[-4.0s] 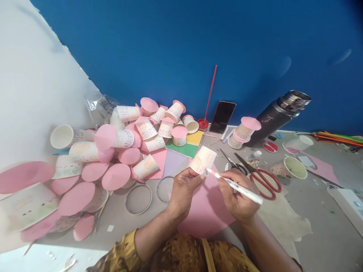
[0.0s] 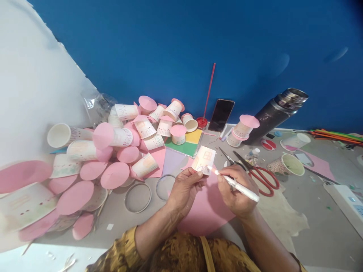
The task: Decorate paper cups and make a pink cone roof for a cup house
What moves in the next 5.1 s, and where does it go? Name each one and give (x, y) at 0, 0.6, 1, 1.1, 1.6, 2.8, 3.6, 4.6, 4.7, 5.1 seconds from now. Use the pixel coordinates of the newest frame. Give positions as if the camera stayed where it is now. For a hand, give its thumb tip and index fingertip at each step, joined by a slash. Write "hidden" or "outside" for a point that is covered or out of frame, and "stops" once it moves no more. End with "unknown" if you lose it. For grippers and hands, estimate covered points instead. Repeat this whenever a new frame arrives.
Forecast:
left hand: (205, 173)/(199, 177) (205, 173)/(200, 175) (205, 173)/(199, 175) (205, 173)/(198, 176) (205, 173)/(199, 177) (202, 171)/(197, 172) (199, 168)/(195, 168) stops

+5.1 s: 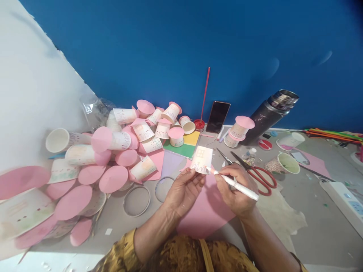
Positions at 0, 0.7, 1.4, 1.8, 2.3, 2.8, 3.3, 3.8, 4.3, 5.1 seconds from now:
white decorated paper cup: (202, 159) (202, 160) (197, 157) (192, 155) (189, 155) (185, 154) (185, 152) (189, 152) (189, 153) (192, 154)
white marker with peach tip: (233, 183) (233, 183) (227, 167) (207, 176) stops
long red paintbrush: (205, 95) (205, 95) (205, 95) (205, 95) (205, 95) (202, 99) (245, 125) (263, 173) (256, 173) (259, 174)
left hand: (197, 170)/(193, 169) (197, 170)/(194, 169) (196, 167)/(192, 169) (193, 166)/(189, 168) (188, 163)/(184, 170) (183, 161)/(178, 168) (184, 162)/(180, 168) (186, 163)/(183, 163) stops
right hand: (217, 174)/(220, 176) (218, 173)/(220, 176) (220, 165)/(218, 161) (217, 177)/(204, 170) (207, 113)/(210, 118) (200, 104)/(202, 108) (237, 124)/(233, 128) (245, 165)/(241, 164) (242, 168)/(239, 169) (242, 169)/(238, 170)

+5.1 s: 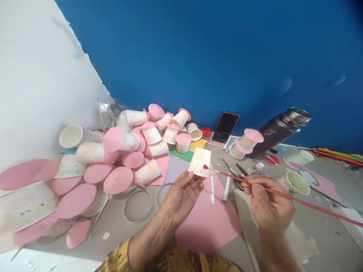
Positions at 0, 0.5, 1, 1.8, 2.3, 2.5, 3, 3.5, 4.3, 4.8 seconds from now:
white decorated paper cup: (200, 162) (201, 162) (202, 163) (203, 163) (202, 163) (202, 163) (202, 163) (204, 164) (225, 186) (230, 179)
long red paintbrush: (278, 193) (280, 194) (284, 192) (287, 195) (291, 194) (291, 194) (294, 192) (300, 189) (271, 202) (272, 197)
left hand: (194, 172)/(192, 172) (195, 172)/(192, 172) (194, 173)/(191, 172) (192, 173)/(193, 171) (191, 172)/(191, 171) (190, 172)/(190, 172) (190, 172)/(190, 171) (192, 173)/(192, 172) (210, 188)/(218, 187) (218, 196)/(218, 191)
right hand: (253, 184)/(249, 185) (256, 183)/(252, 186) (262, 182)/(257, 182) (259, 185)/(254, 185) (266, 185)/(261, 185) (267, 185)/(261, 185) (269, 185)/(264, 184) (282, 180)/(272, 177) (236, 179)/(237, 168) (245, 178)/(247, 167)

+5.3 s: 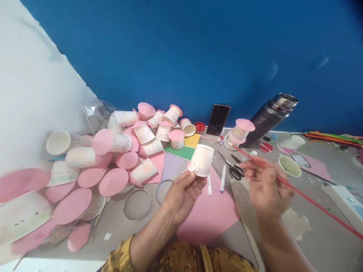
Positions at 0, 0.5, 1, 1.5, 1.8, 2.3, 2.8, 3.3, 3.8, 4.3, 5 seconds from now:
long red paintbrush: (275, 177) (267, 181) (267, 181) (269, 180) (271, 179) (273, 179) stops
right hand: (265, 168)/(252, 160) (258, 176)/(249, 178) (253, 176)/(244, 176) (254, 175)/(246, 176) (258, 174)/(248, 175) (260, 172)/(251, 174) (258, 173)/(248, 173) (258, 173)/(248, 174) (260, 172)/(250, 173) stops

